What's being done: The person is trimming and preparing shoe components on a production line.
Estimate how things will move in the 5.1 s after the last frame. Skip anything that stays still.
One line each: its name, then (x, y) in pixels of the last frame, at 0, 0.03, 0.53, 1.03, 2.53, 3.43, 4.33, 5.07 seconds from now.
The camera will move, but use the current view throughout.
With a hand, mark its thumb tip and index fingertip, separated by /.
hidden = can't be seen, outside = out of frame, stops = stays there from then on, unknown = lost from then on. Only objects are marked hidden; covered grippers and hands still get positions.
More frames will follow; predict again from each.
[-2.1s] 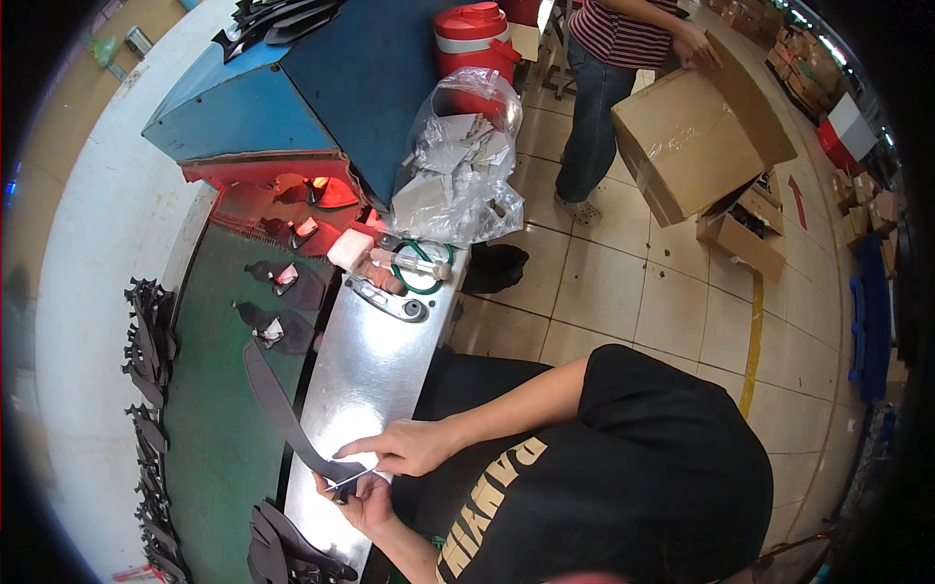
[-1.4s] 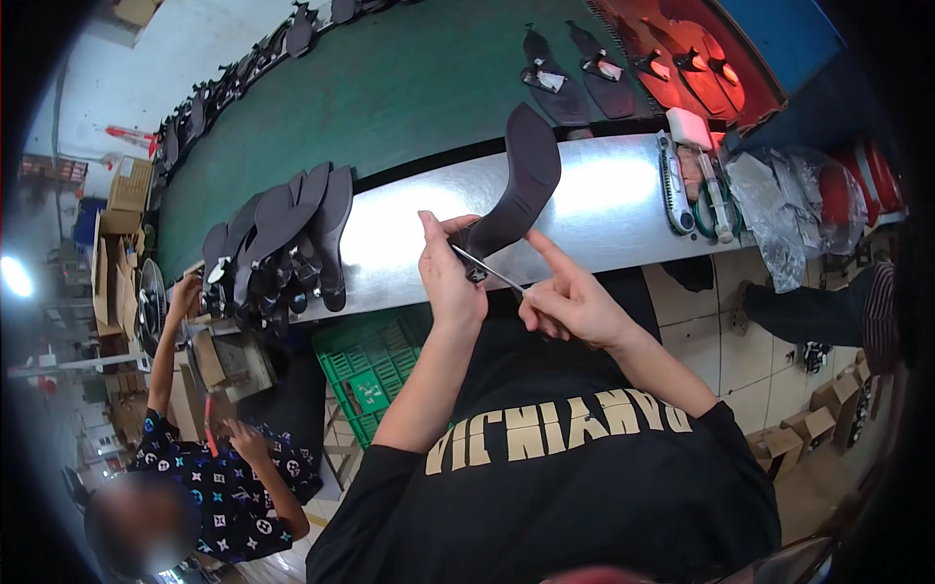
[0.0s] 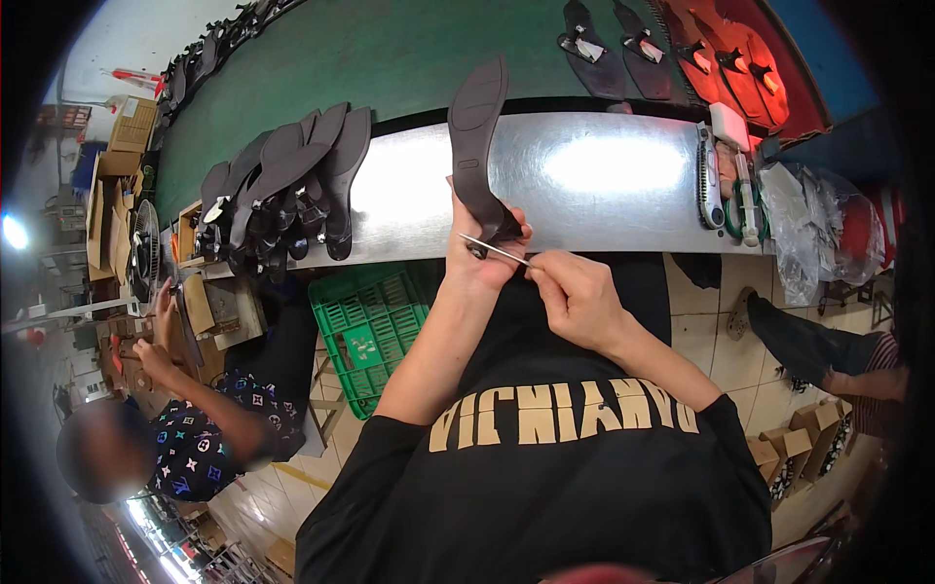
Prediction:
black high-heel shoe sole: (473, 158) (472, 156) (535, 168) (410, 159) hidden hidden hidden hidden
black high-heel shoe sole: (592, 55) (592, 55) (592, 55) (592, 55) (573, 54) (509, 17) (611, 201) (571, 257)
wooden-handled awl: (523, 261) (519, 268) (533, 231) (607, 188) (679, 183) stops
left hand: (440, 182)/(486, 204) (438, 182)/(486, 202) (497, 194)/(527, 216) (385, 162)/(401, 159) (549, 46)/(545, 31) outside (507, 201)/(504, 172) (519, 247)/(522, 209)
right hand: (539, 274)/(540, 270) (537, 281)/(538, 276) (527, 257)/(520, 210) (594, 198)/(586, 160) (590, 158)/(594, 137) (600, 144)/(600, 138) (617, 252)/(632, 212) (590, 289)/(588, 237)

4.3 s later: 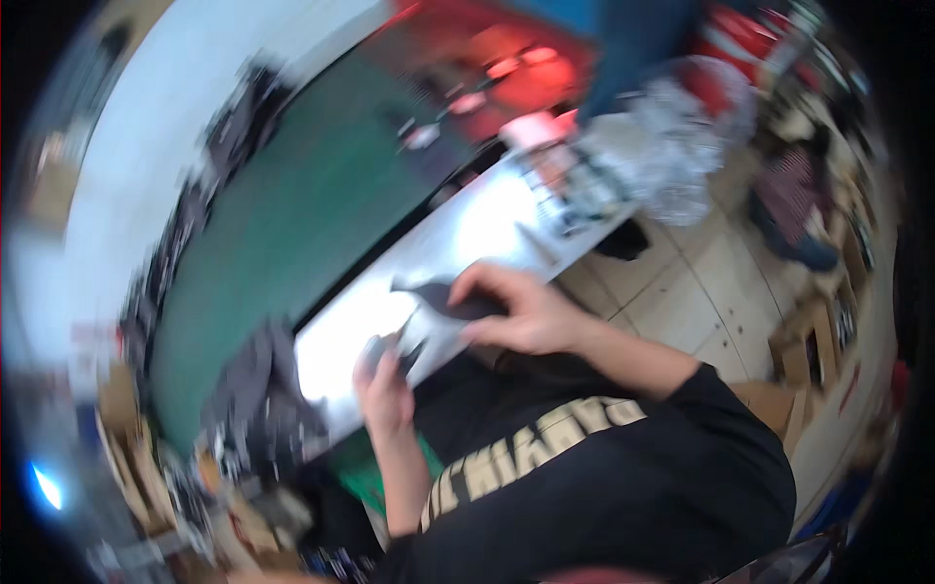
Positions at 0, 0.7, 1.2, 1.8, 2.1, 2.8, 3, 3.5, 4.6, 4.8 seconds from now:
black high-heel shoe sole: (446, 302) (440, 365) (446, 363) (449, 370) (456, 371) (457, 359) (457, 362) (466, 363) (467, 370) (470, 370)
left hand: (387, 349)/(375, 328) (408, 380)/(395, 352) (417, 376)/(404, 350) (427, 387)/(412, 361) (436, 390)/(431, 364) (439, 369)/(436, 333) (445, 374)/(438, 337) (445, 366)/(441, 332) (449, 363)/(463, 349) (462, 362)/(468, 351)
right hand: (469, 339)/(459, 303) (469, 378)/(434, 349) (475, 376)/(442, 345) (475, 377)/(442, 349) (478, 374)/(446, 349) (481, 365)/(473, 361) (484, 371)/(469, 363) (482, 381)/(474, 365) (481, 362)/(487, 353) (483, 362)/(490, 352)

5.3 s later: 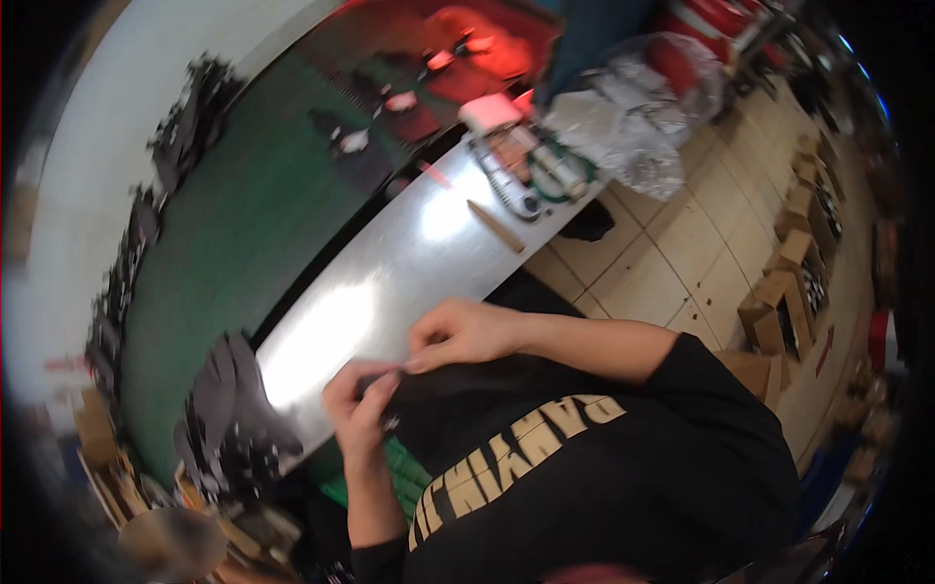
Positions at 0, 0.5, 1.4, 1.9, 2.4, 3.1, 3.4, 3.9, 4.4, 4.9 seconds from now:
black high-heel shoe sole: (416, 388) (329, 320) (355, 276) (386, 278) (355, 283) (274, 288) (240, 311) (189, 440) hidden hidden
black high-heel shoe sole: (354, 149) (354, 149) (354, 149) (354, 149) (354, 149) (354, 149) (354, 149) (354, 149) (354, 149) (337, 174)
wooden-handled awl: (476, 210) (453, 218) (392, 351) (384, 365) (371, 360) (377, 367) (376, 374) (416, 280) (475, 212) (472, 226)
left hand: (385, 381)/(385, 373) (313, 388)/(320, 371) (330, 342)/(351, 337) (302, 363)/(337, 348) (312, 343)/(332, 337) (302, 337)/(314, 335) (237, 370)/(248, 361) (190, 480)/(193, 476) (200, 331)/(190, 322) (311, 173)/(300, 168)
right hand: (411, 360)/(419, 361) (451, 236)/(440, 207) (395, 351)/(367, 327) (390, 370)/(370, 350) (381, 365)/(385, 366) (385, 381)/(391, 377) (388, 395)/(393, 392) (428, 287)/(423, 287) (471, 226)/(459, 209) (418, 303)/(398, 275)

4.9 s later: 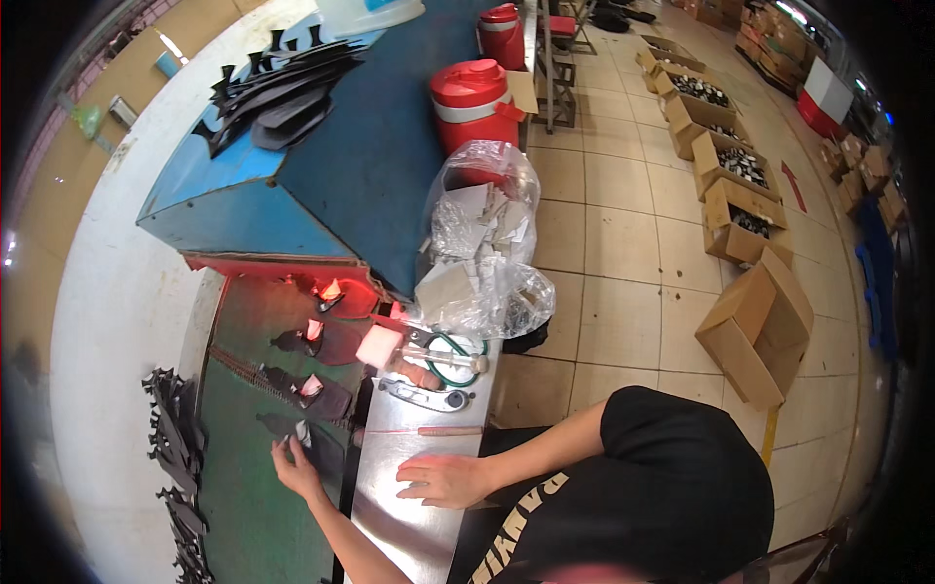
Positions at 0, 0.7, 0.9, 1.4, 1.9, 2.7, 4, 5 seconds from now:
black high-heel shoe sole: (310, 442) (360, 532) (413, 550) (419, 570) (425, 571) (429, 568) (449, 544) (450, 551)
left hand: (292, 441)/(282, 439) (337, 520)/(323, 510) (411, 573)/(397, 554) (418, 579)/(393, 569) (420, 582)/(395, 570) (430, 577)/(404, 567) (442, 565)/(414, 547) (434, 565)/(420, 543)
right hand: (428, 504)/(399, 496) (399, 493)/(392, 494) (398, 543)/(381, 533) (451, 562)/(408, 557) (456, 555)/(420, 557) (456, 554)/(420, 559) (458, 551)/(448, 551) (469, 558)/(452, 556)

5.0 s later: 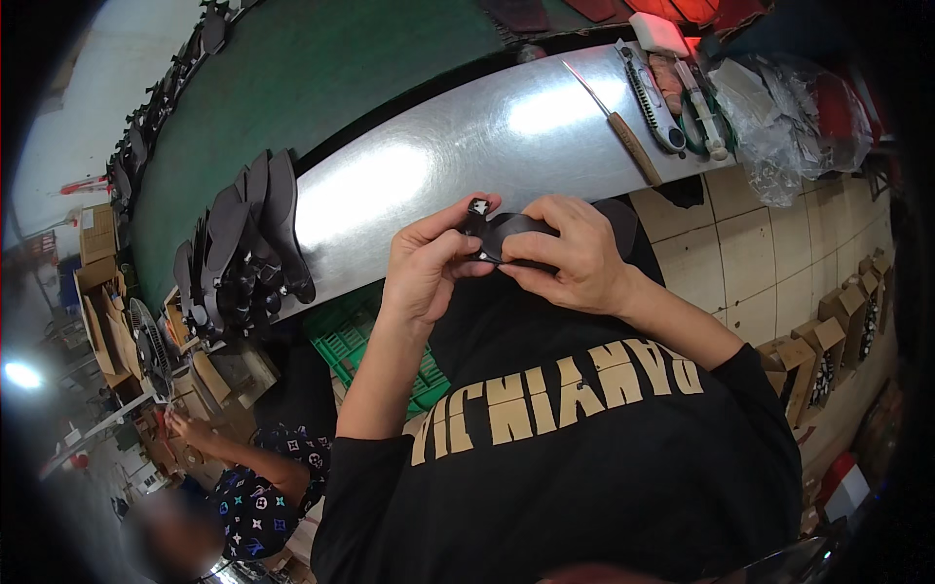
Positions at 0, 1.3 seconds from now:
black high-heel shoe sole: (526, 238) (506, 272)
left hand: (466, 234)/(483, 195) (481, 258)/(488, 245)

